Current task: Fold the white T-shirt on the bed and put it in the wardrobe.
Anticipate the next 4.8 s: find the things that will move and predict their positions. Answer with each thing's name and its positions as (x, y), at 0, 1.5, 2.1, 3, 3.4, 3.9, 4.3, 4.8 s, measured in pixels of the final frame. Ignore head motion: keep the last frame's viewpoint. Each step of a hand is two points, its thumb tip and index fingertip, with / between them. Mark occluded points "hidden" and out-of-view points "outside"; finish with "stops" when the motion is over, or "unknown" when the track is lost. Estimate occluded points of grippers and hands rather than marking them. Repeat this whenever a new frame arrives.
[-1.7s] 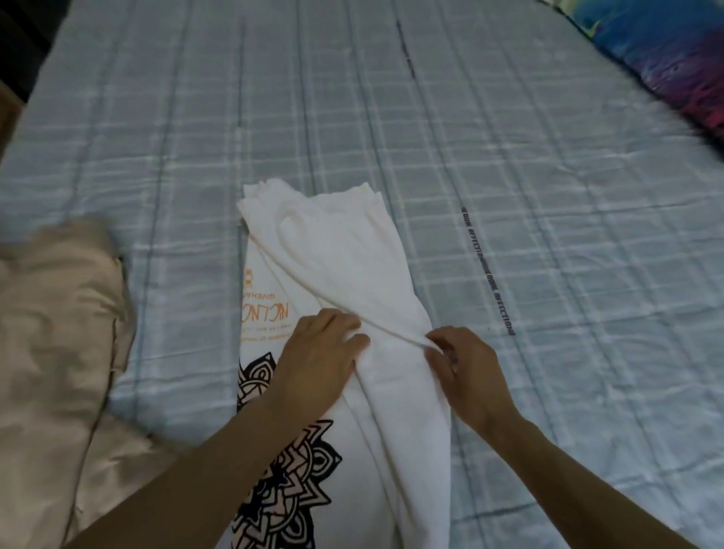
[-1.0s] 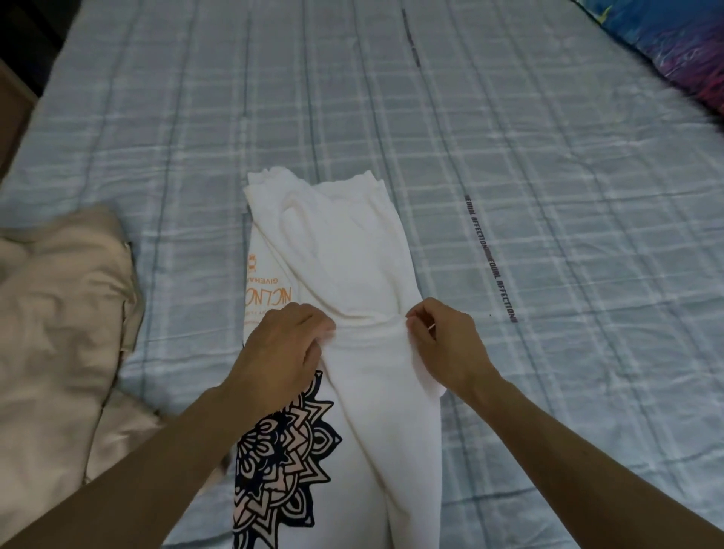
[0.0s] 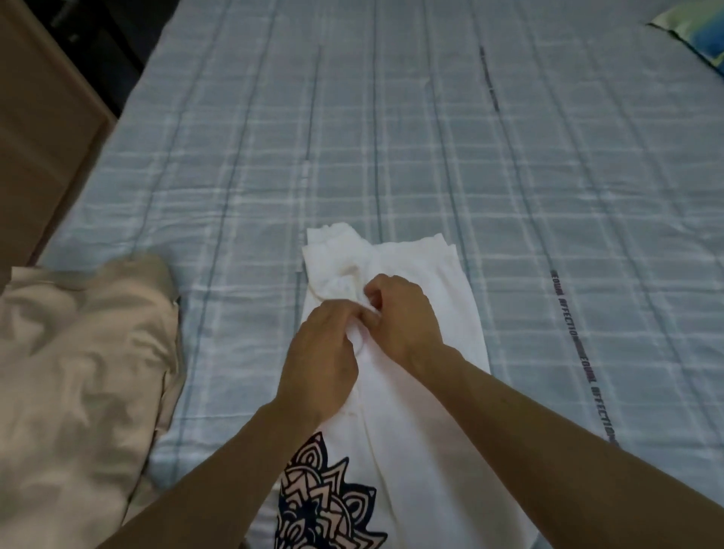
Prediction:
white T-shirt with mandala print: (396, 413) (391, 399) (395, 437) outside outside outside (399, 480) (396, 344)
left hand: (338, 335)/(374, 314) (331, 252)/(320, 221) (396, 393)/(381, 343) outside outside outside (312, 435)/(304, 451) (316, 224)/(305, 236)
right hand: (359, 303)/(368, 296) (369, 270)/(382, 234) (417, 459)/(421, 394) outside outside outside (476, 460)/(506, 486) (450, 241)/(458, 244)

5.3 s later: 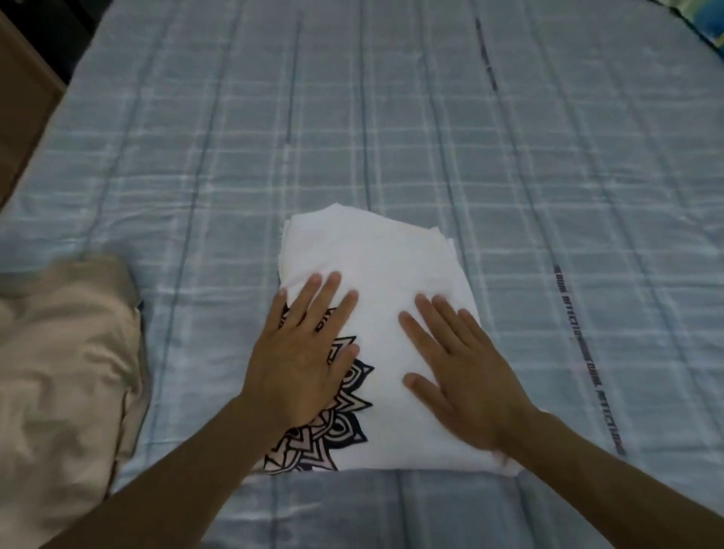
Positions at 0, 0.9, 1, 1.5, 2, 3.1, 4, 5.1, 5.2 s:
white T-shirt with mandala print: (379, 345) (391, 357) (392, 382) outside (392, 464) (409, 438) (405, 441) hidden hidden
left hand: (353, 341)/(350, 294) (305, 487)/(340, 447) (304, 518)/(337, 481) outside (306, 417)/(316, 379) (379, 441)/(373, 375) (286, 533)/(333, 448) unknown
right hand: (409, 371)/(409, 311) (475, 447)/(435, 397) (471, 468)/(432, 419) outside (457, 404)/(454, 351) (464, 384)/(479, 338) (495, 523)/(468, 439) unknown

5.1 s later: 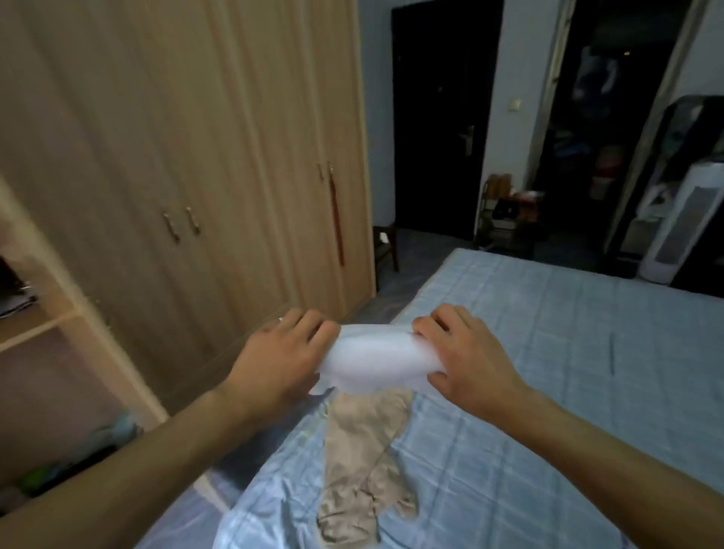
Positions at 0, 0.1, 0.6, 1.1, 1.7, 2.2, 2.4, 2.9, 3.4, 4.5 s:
white T-shirt with mandala print: (377, 358) (328, 361) outside outside outside outside outside outside outside outside
left hand: (309, 385)/(320, 346) (255, 396)/(266, 353) outside outside outside outside outside outside outside outside
right hand: (438, 377)/(421, 336) (395, 377)/(376, 337) (82, 413)/(45, 376) outside outside outside outside outside outside outside

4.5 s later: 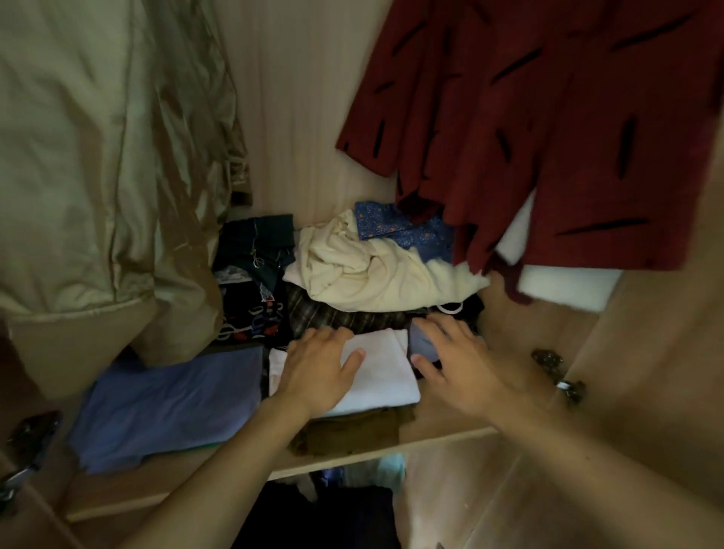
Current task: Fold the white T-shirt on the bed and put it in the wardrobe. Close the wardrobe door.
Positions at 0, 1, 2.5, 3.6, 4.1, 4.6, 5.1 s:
light wooden wardrobe door: (667, 385) (667, 385) outside (683, 295) (594, 272) (570, 239) (588, 230)
left hand: (359, 349)/(351, 334) outside unknown
right hand: (415, 351)/(416, 318) outside unknown

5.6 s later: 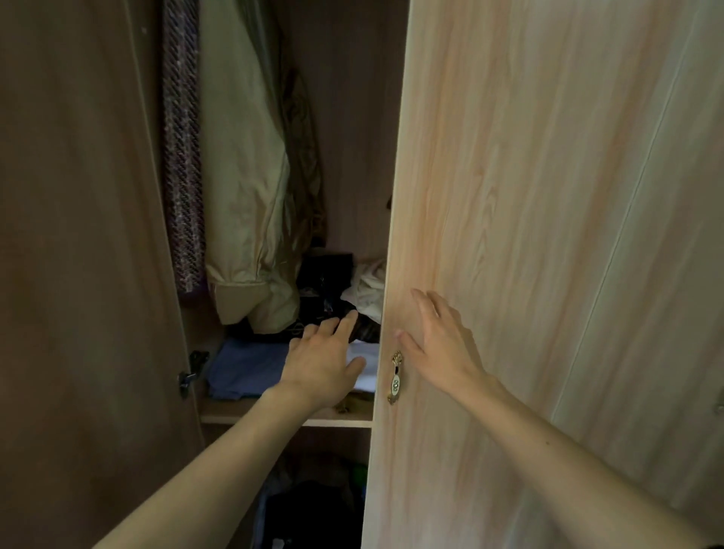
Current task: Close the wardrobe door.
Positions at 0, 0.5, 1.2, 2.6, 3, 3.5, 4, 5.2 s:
light wooden wardrobe door: (85, 283) (85, 283) (85, 283) (98, 228) (170, 235) (214, 222) (247, 222) (266, 212)
left hand: (362, 354)/(351, 306) (380, 386)/(366, 339) outside/(94, 467) outside outside (237, 335)/(235, 256) (320, 319)/(313, 242) (368, 288)/(367, 227)
right hand: (400, 327)/(417, 286) (433, 379)/(446, 329) outside/(298, 454) outside outside/(8, 375) (239, 413)/(257, 325) (331, 347)/(337, 287) (389, 288)/(431, 223)

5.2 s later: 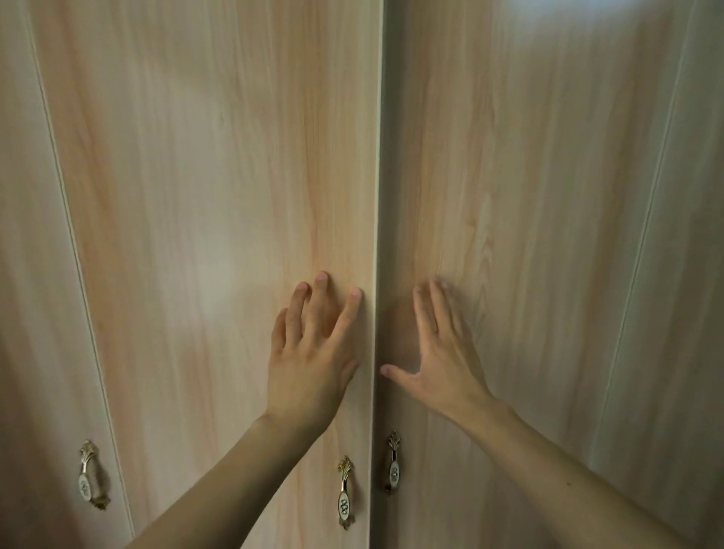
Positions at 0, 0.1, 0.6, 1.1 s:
left hand: (353, 363)/(346, 293) (354, 362)/(348, 291) (352, 347)/(348, 285) (361, 339)/(351, 281)
right hand: (377, 364)/(421, 284) (390, 356)/(421, 280) (400, 364)/(423, 280) (407, 346)/(415, 279)

